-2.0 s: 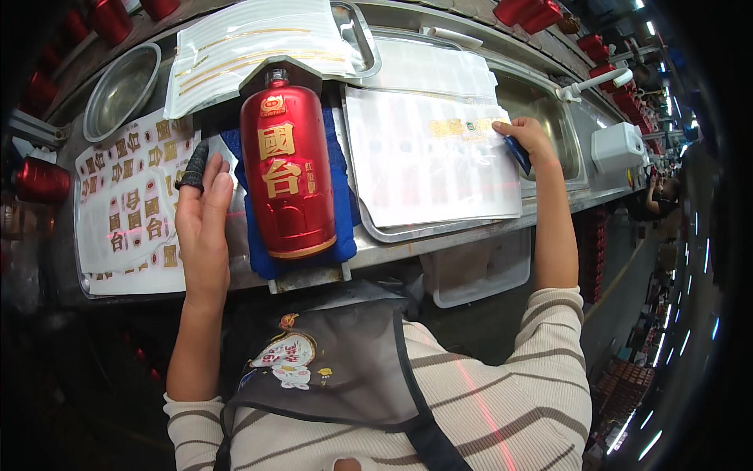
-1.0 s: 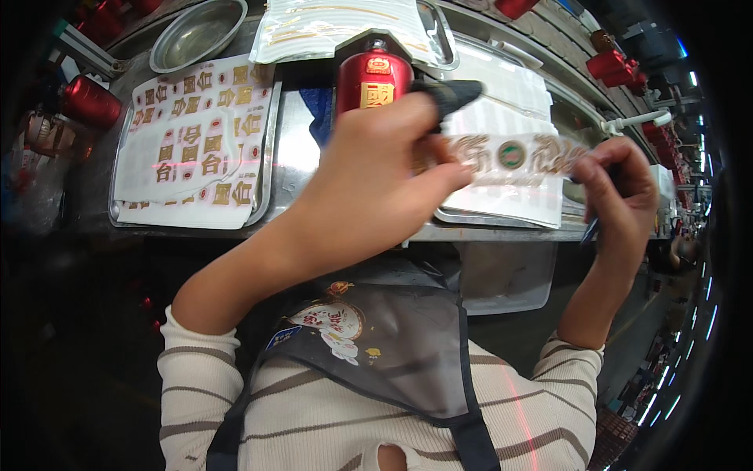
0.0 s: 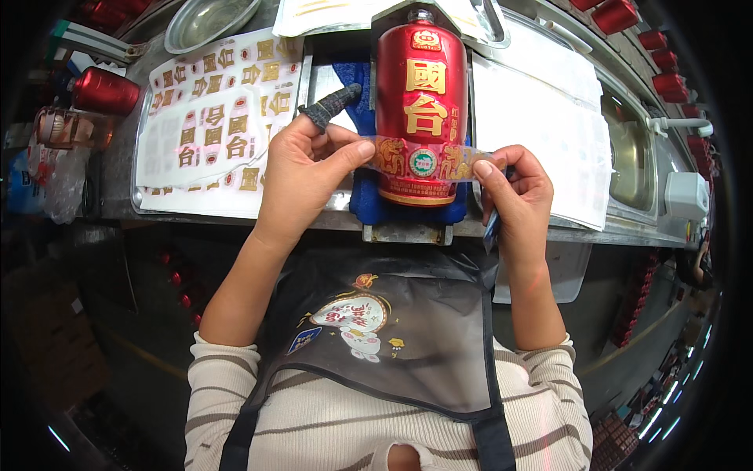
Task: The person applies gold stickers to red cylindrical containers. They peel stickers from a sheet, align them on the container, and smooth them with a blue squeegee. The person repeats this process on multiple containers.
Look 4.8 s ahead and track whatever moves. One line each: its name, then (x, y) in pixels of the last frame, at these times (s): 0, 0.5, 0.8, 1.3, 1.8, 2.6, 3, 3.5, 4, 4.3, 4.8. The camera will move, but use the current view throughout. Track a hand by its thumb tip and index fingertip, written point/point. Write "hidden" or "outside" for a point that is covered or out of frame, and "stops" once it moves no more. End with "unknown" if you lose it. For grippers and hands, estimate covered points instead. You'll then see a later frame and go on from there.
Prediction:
gold band sticker with green seal: (422, 161) (426, 164) (427, 164) (425, 164) (427, 165) (437, 163) (429, 163) stops
blue squeegee: (491, 228) (504, 216) (476, 224) (483, 222) (482, 220) (477, 238) (514, 193) (496, 178) (487, 167) (494, 216) (491, 184)
left hand: (369, 144)/(358, 138) (368, 133)/(350, 92) (405, 150)/(387, 97) (397, 159)/(382, 95) (400, 175)/(378, 104) (400, 175)/(388, 106) (402, 180)/(381, 104) (402, 174)/(381, 110) (421, 170)/(392, 112) (428, 206)/(418, 162) (428, 216)/(407, 181)
right hand: (478, 165)/(486, 167) (504, 152)/(507, 140) (454, 151)/(472, 124) (458, 152)/(473, 122) (457, 159)/(472, 119) (453, 181)/(474, 125) (523, 142)/(512, 132) (486, 168)/(506, 153) (480, 162)/(496, 139) (478, 220)/(481, 199) (475, 193)/(482, 175)

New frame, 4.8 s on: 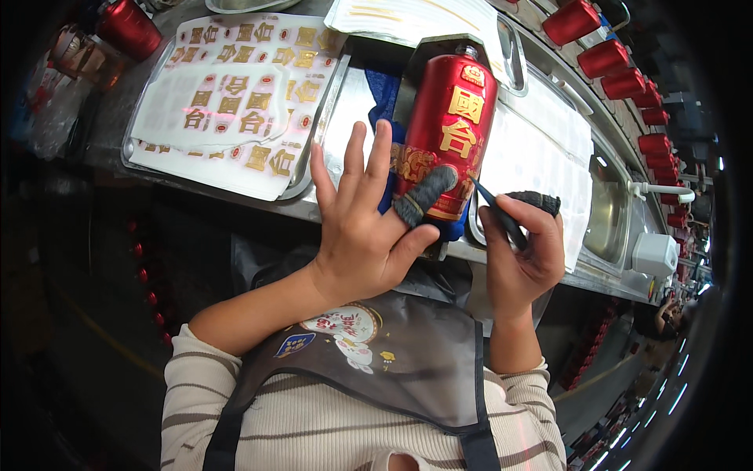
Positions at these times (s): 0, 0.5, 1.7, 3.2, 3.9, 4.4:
gold band sticker with green seal: (440, 181) (449, 183) (457, 183) hidden (430, 180) (430, 179)
blue squeegee: (498, 212) (499, 208) (488, 208) (481, 224) (467, 250) (474, 243)
left hand: (437, 231)/(418, 196) (402, 237)/(390, 157) (452, 178)/(431, 126) (424, 223)/(479, 155) (445, 226)/(423, 126) (447, 178)/(419, 126)
right hand: (480, 218)/(494, 202) (496, 194)/(508, 183) (482, 208)/(504, 196) (479, 240)/(487, 209) (466, 183)/(475, 175) (467, 177)/(470, 172)

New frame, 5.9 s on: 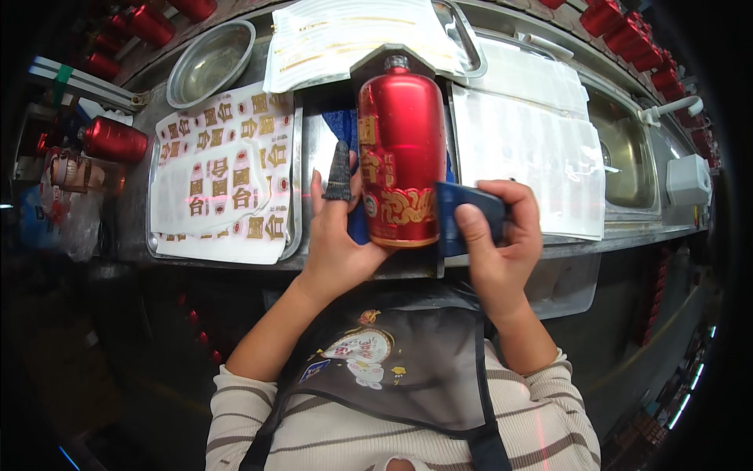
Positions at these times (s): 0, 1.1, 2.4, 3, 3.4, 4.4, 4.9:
red bottle with gold characters: (401, 155) (404, 153) (403, 156) (406, 156) (401, 156) (439, 151) (166, 386)
gold band sticker with green seal: (394, 206) (416, 204) (416, 196) (411, 199) (414, 202) (450, 181) (183, 393)
blue squeegee: (466, 219) (474, 206) (425, 226) (482, 264) (439, 303) (295, 277) (231, 260)
left hand: (406, 236)/(366, 168) (403, 237)/(403, 198) (389, 230)/(373, 156) (422, 231)/(426, 186) (408, 239)/(388, 167) (401, 49)/(389, 58) (154, 382)/(156, 393)
right hand: (465, 205)/(478, 189) (460, 216)/(471, 197) (447, 238)/(434, 215) (455, 245)/(451, 230) (440, 246)/(444, 216) (436, 228)/(461, 136) (250, 260)/(176, 266)

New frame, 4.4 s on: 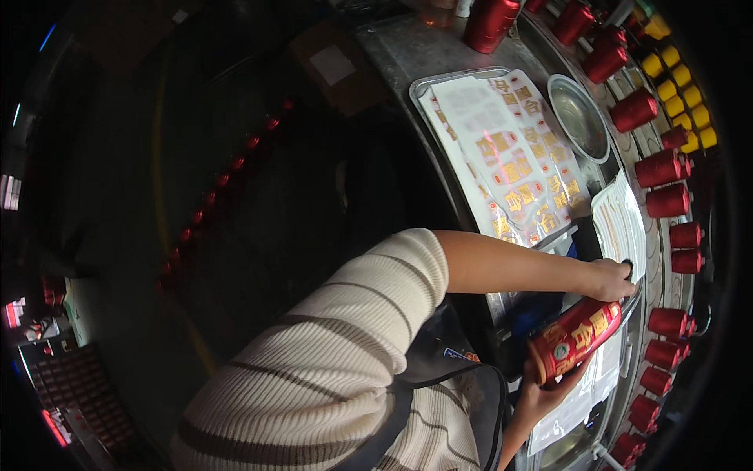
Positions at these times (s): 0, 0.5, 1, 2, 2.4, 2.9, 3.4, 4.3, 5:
red bottle with gold characters: (576, 336) (288, 173) (261, 154) hidden hidden hidden hidden hidden hidden
gold band sticker with green seal: (560, 350) (291, 203) hidden hidden hidden hidden hidden hidden hidden
blue squeegee: (515, 302) (511, 239) (569, 270) (599, 285) (564, 421) hidden hidden (676, 297) (668, 330)
plain red bottle: (492, 21) (492, 21) (492, 21) (492, 21) (498, 27) (598, 274) (553, 343) (544, 324) (544, 324)
plain red bottle: hidden hidden hidden hidden hidden hidden hidden (678, 249) (670, 315)
plain red bottle: hidden hidden hidden hidden hidden hidden hidden (680, 285) (673, 351)
plain red bottle: hidden hidden hidden hidden hidden hidden (694, 148) (694, 148) (707, 239)
left hand: (628, 289)/(615, 273) (281, 148)/(252, 152) (260, 141)/(253, 141) (332, 33)/(330, 27) (525, 23)/outside (669, 270)/(655, 236) (605, 372)/(603, 318) (698, 255)/(693, 233) (702, 203)/(692, 191)
right hand: (533, 358)/(592, 347) (493, 242)/(478, 167) (561, 269)/(576, 240) (589, 285)/(604, 262) (590, 387)/(609, 371) (543, 372)/(617, 347) (517, 390)/(580, 380) (690, 271)/(697, 295) (684, 308)/(694, 329)

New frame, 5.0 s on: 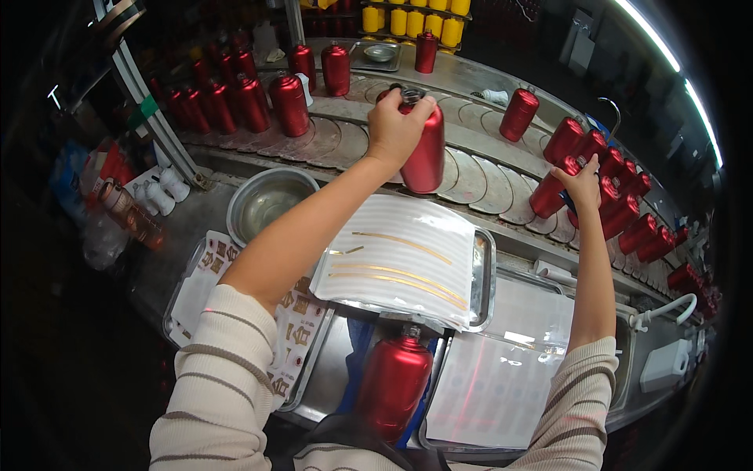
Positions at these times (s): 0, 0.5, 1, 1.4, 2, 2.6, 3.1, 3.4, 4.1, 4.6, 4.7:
blue squeegee: (567, 200) (437, 141) (489, 168) (524, 183) (576, 217) (518, 181) (495, 162) (513, 173) (574, 213) (591, 279) (553, 300)
plain red bottle: (421, 146) (415, 131) (446, 144) (489, 158) (543, 195) hidden hidden hidden hidden hidden hidden
plain red bottle: (289, 106) (371, 124) (416, 134) (416, 134) (416, 134) (416, 134) hidden hidden hidden hidden hidden
plain red bottle: (251, 105) (251, 105) (358, 110) (387, 120) (215, 161) (180, 204) (174, 205) stops
plain red bottle: hidden (274, 103) (274, 103) (274, 103) (274, 103) (485, 163) (532, 174) (532, 174) hidden hidden hidden
plain red bottle: hidden (250, 111) (250, 111) (250, 111) (250, 111) (250, 111) (460, 148) (480, 152) (540, 187) (481, 239) (263, 289)
plain red bottle: hidden hidden hidden hidden hidden (290, 110) (290, 110) (353, 121) (422, 129) (423, 150) (423, 150)
left hand: (432, 98)/(417, 107) (391, 89)/(368, 89) (374, 82)/(358, 85) (412, 94)/(395, 93) (197, 123)/(199, 128) (164, 174)/(158, 184) (237, 152)/(224, 138) (355, 84)/(326, 80) (436, 100)/(420, 100) (538, 234)/(512, 126) (521, 271)/(510, 138)
right hand: (557, 167)/(591, 154) (415, 114)/(457, 102) (462, 131)/(497, 128) (503, 147)/(532, 140) (560, 172)/(578, 168) (495, 143)/(529, 138) (474, 126)/(512, 120) (499, 136)/(532, 139) (563, 169)/(591, 173) (577, 206)/(590, 168) (515, 219)/(536, 141)

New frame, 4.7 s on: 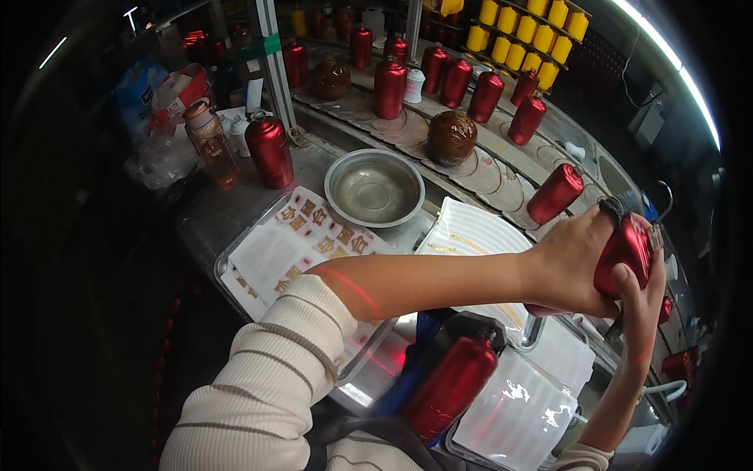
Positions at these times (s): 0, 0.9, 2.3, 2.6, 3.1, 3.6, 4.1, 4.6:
blue squeegee: (615, 330) (520, 437) hidden hidden (503, 451) (503, 444) (504, 442) (487, 450)
plain red bottle: (618, 261) (226, 176) stops
gold character sticker: hidden (291, 277) (291, 277) (291, 277) (291, 277) (293, 276) (278, 255) (262, 234)
left hand: (599, 305)/(618, 208) (238, 172)/(207, 160) (424, 420)/(439, 405) (420, 430)/(441, 414) (288, 276)/(283, 273) (296, 263)/(289, 238) (274, 241)/(262, 222) (257, 213)/(248, 204)
right hand: (615, 265)/(629, 215) (540, 391)/(551, 348) (425, 447)/(475, 364) (416, 442)/(488, 367) (534, 406)/(535, 378) (526, 403)/(529, 378) (526, 399)/(531, 376) (508, 403)/(518, 381)

